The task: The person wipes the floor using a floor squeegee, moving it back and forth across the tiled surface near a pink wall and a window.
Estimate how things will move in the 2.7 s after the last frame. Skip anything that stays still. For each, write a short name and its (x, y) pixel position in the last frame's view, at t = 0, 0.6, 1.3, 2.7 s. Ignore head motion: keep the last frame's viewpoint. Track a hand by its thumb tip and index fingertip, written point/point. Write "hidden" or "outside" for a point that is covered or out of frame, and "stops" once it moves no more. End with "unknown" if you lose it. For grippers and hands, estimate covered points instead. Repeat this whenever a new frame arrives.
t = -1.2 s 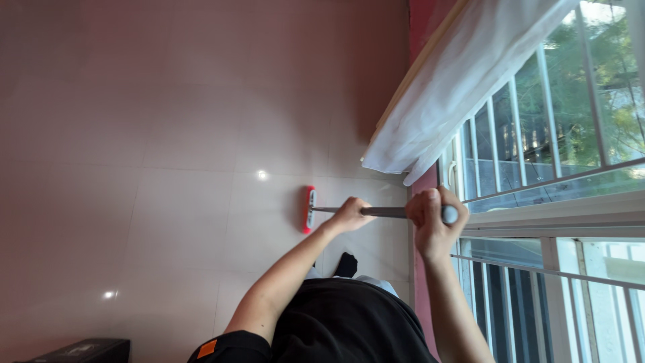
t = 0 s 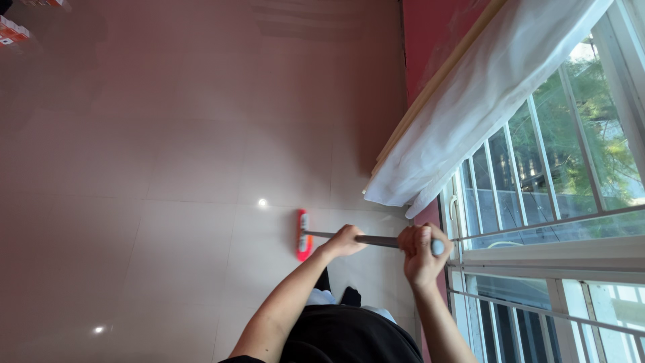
red floor squeegee with long gray handle: (373, 240) (398, 233) (385, 222) (365, 208)
left hand: (365, 242)/(357, 244) (398, 241)/(386, 247) (389, 231)/(384, 232) (366, 216)/(356, 220)
right hand: (423, 227)/(414, 248) (444, 202)/(434, 228) (397, 205)/(401, 223) (399, 176)/(395, 200)

